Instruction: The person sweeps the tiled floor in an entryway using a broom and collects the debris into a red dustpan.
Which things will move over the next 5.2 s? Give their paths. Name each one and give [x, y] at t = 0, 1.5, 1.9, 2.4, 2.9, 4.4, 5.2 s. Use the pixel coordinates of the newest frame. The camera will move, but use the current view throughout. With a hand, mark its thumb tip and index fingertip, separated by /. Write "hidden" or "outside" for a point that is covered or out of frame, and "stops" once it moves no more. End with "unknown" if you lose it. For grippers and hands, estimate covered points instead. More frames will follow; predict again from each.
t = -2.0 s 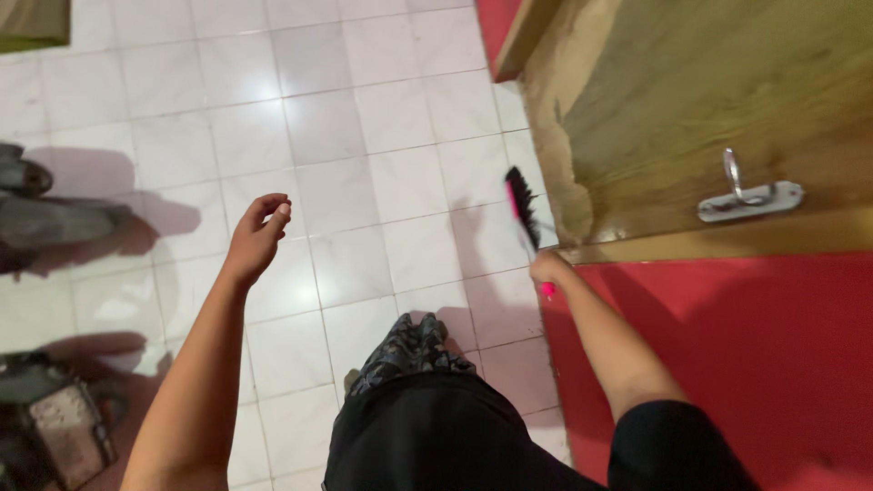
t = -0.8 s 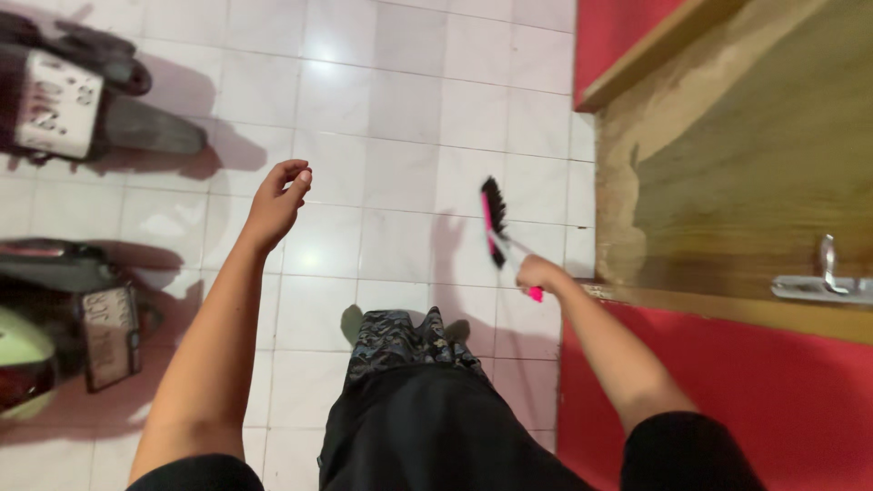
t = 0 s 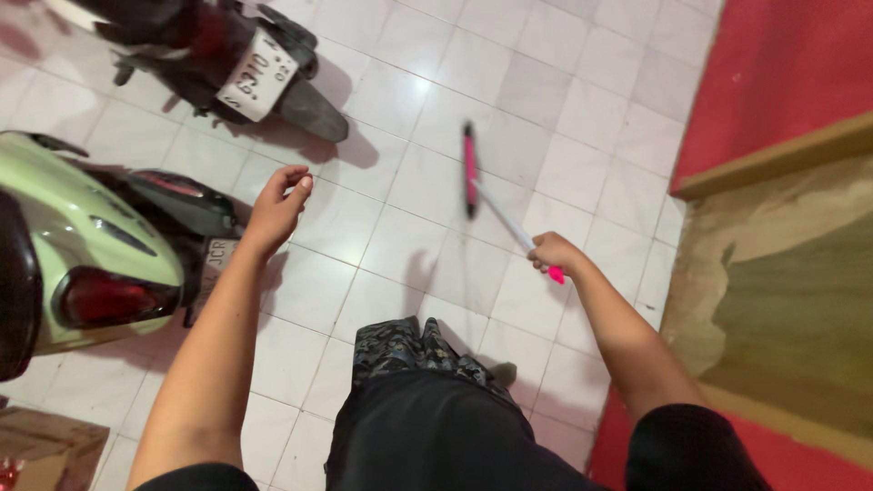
pink broom with black bristles and white handle: [495, 209] [654, 305] [669, 304] [619, 250] [733, 287] [653, 234] [665, 228]
left hand: [308, 182]/[306, 171] [519, 117]/[518, 108] [567, 116]/[560, 109] [661, 127]/[650, 121] [663, 142]/[649, 135] [575, 139]/[560, 132] [539, 109]/[528, 104]
right hand: [528, 257]/[528, 258] [662, 361]/[660, 362] [668, 343]/[669, 348] [665, 314]/[653, 301] [727, 335]/[728, 339] [668, 269]/[666, 271] [669, 269]/[677, 274]

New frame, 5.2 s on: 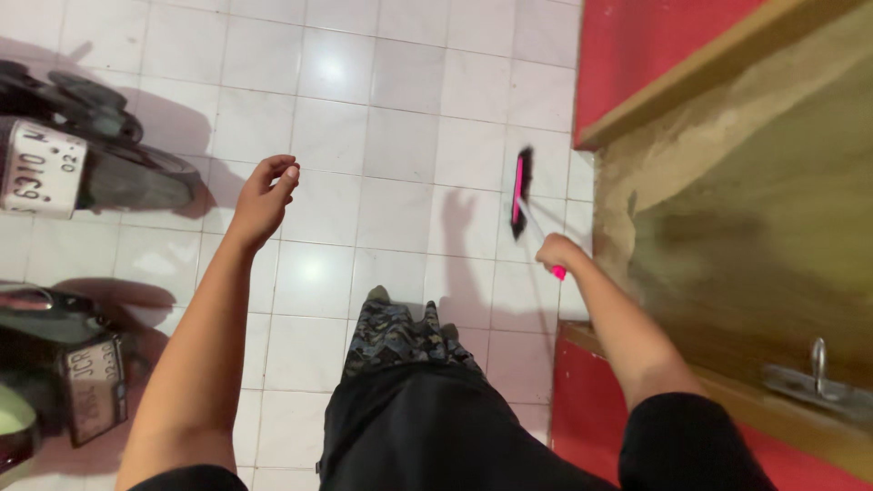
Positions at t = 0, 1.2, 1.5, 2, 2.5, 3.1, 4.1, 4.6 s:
pink broom with black bristles and white handle: [529, 218] [344, 199] [289, 196] [512, 190] [553, 215] [578, 183] [575, 152] [603, 168]
left hand: [295, 171]/[294, 161] [114, 187]/[119, 178] [130, 165]/[137, 155] [292, 71]/[298, 62] [390, 63]/[387, 57] [513, 57]/[505, 53] [496, 53]/[488, 48] [448, 71]/[437, 69]
right hand: [541, 260]/[550, 263] [385, 226]/[395, 226] [361, 220]/[358, 215] [545, 237]/[543, 240] [565, 249]/[567, 254] [625, 228]/[618, 228] [632, 195]/[621, 194] [614, 204]/[616, 211]

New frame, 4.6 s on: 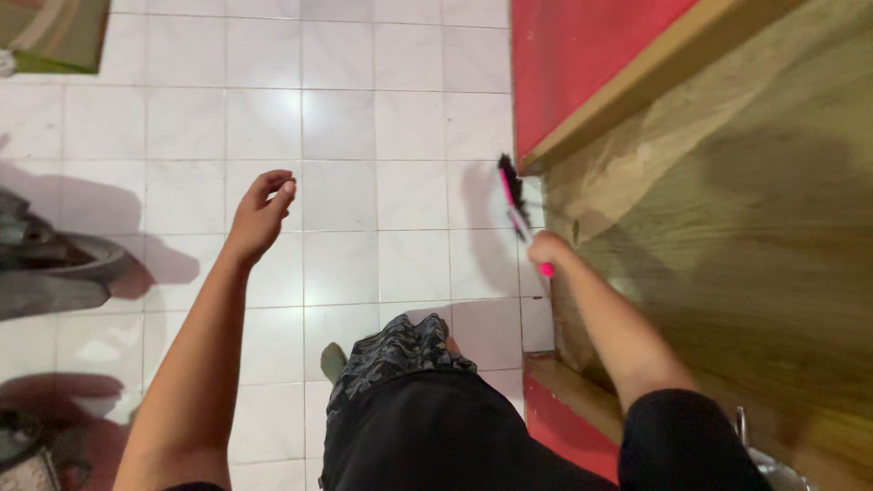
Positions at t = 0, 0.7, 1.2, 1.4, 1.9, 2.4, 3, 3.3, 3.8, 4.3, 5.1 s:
pink broom with black bristles and white handle: [520, 221] [416, 187] [386, 216] [288, 230] [229, 169] [184, 227] [257, 179] [214, 201] [342, 144] [503, 144] [417, 109]
left hand: [292, 184]/[290, 175] [196, 191]/[198, 180] [110, 208]/[120, 200] [55, 230]/[67, 222] outside outside outside outside [48, 84]/[65, 73] [165, 25]/[174, 20] [267, 18]/[266, 19]
right hand: [535, 257]/[537, 264] [475, 223]/[469, 219] [415, 247]/[421, 250] [330, 251]/[335, 251] [291, 189]/[296, 187] [235, 233]/[239, 232] [293, 204]/[300, 206] [277, 211]/[277, 211] [410, 193]/[405, 185] [532, 174]/[534, 179] [478, 138]/[471, 136]

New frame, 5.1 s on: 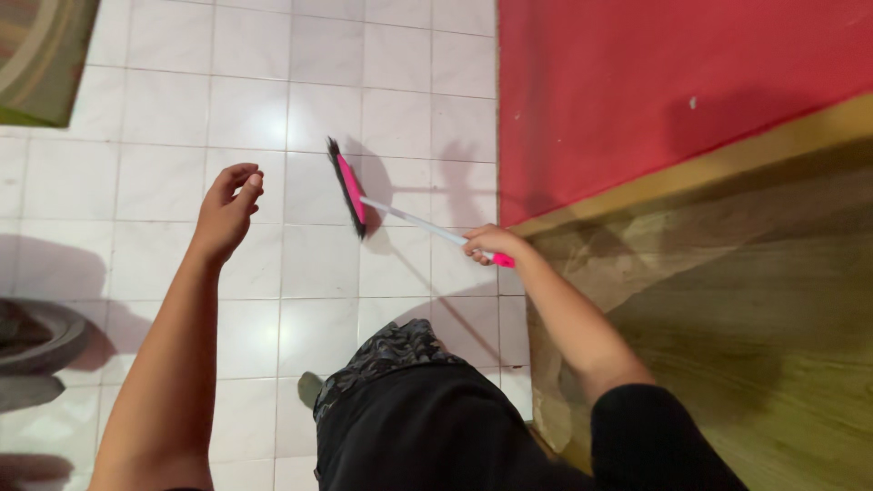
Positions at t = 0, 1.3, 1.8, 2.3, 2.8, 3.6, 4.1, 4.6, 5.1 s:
pink broom with black bristles and white handle: [406, 217] [417, 172] [332, 244] [202, 188] [169, 248] [258, 219] [275, 190] [464, 184] [381, 173]
left hand: [258, 178]/[256, 167] [164, 211]/[165, 199] [47, 246]/[57, 236] outside outside outside [51, 147]/[70, 137] [106, 110]/[121, 101] [198, 77]/[200, 77]
right hand: [467, 250]/[460, 244] [471, 217]/[469, 218] [374, 266]/[380, 267] [271, 211]/[275, 211] [222, 253]/[224, 251] [287, 253]/[292, 253] [348, 237]/[342, 227] [474, 219]/[475, 220] [423, 196]/[420, 194]

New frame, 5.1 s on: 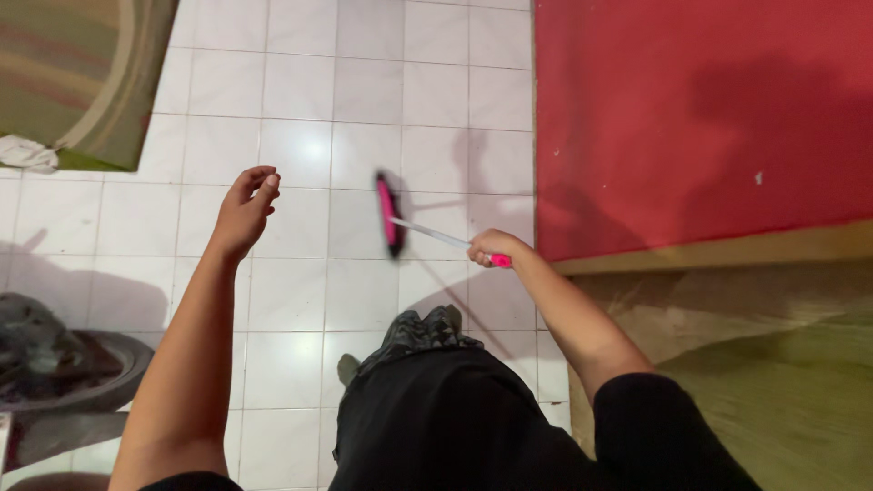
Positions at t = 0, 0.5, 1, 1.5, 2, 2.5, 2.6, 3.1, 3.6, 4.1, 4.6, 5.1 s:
pink broom with black bristles and white handle: [427, 232] [526, 185] [452, 197] [528, 177] [408, 217] [403, 171] [417, 176] [262, 215] [257, 170] [161, 243] [314, 161] [286, 198]
left hand: [275, 177]/[274, 171] [352, 148]/[349, 144] [345, 151]/[339, 147] [338, 148]/[332, 143] [257, 207]/[253, 200] [180, 215]/[183, 208] [168, 214]/[172, 208] [49, 270]/[61, 265] outside outside [48, 213]/[61, 206] [95, 174]/[107, 169]
right hand: [468, 255]/[465, 252] [564, 224]/[561, 226] [498, 228]/[491, 226] [551, 217]/[552, 221] [444, 240]/[449, 238] [466, 203]/[467, 202] [461, 207]/[472, 210] [309, 226]/[317, 228] [306, 190]/[315, 192] [224, 238]/[227, 240] [361, 185]/[368, 191] [335, 220]/[336, 221]

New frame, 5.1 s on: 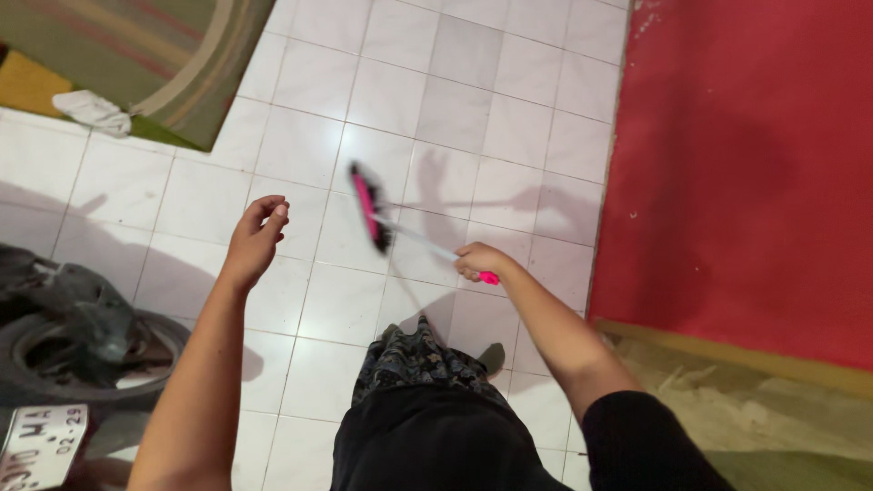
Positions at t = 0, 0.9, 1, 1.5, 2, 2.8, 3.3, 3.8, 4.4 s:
pink broom with black bristles and white handle: [409, 236] [558, 254] [529, 246] [604, 221] [596, 227] [637, 238] [494, 209] [517, 180] [364, 159]
left hand: [283, 209]/[284, 200] [425, 174]/[418, 168] [440, 168]/[431, 162] [554, 136]/[541, 133] [553, 153]/[537, 149] [535, 154]/[519, 148] [468, 130]/[456, 125] [325, 146]/[320, 143] [237, 148]/[239, 144]
right hand: [456, 267]/[454, 267] [569, 289]/[570, 293] [554, 281]/[553, 284] [652, 275]/[637, 265] [610, 261]/[611, 265] [642, 281]/[641, 286] [550, 246]/[538, 245] [533, 221]/[537, 226] [435, 185]/[426, 183]

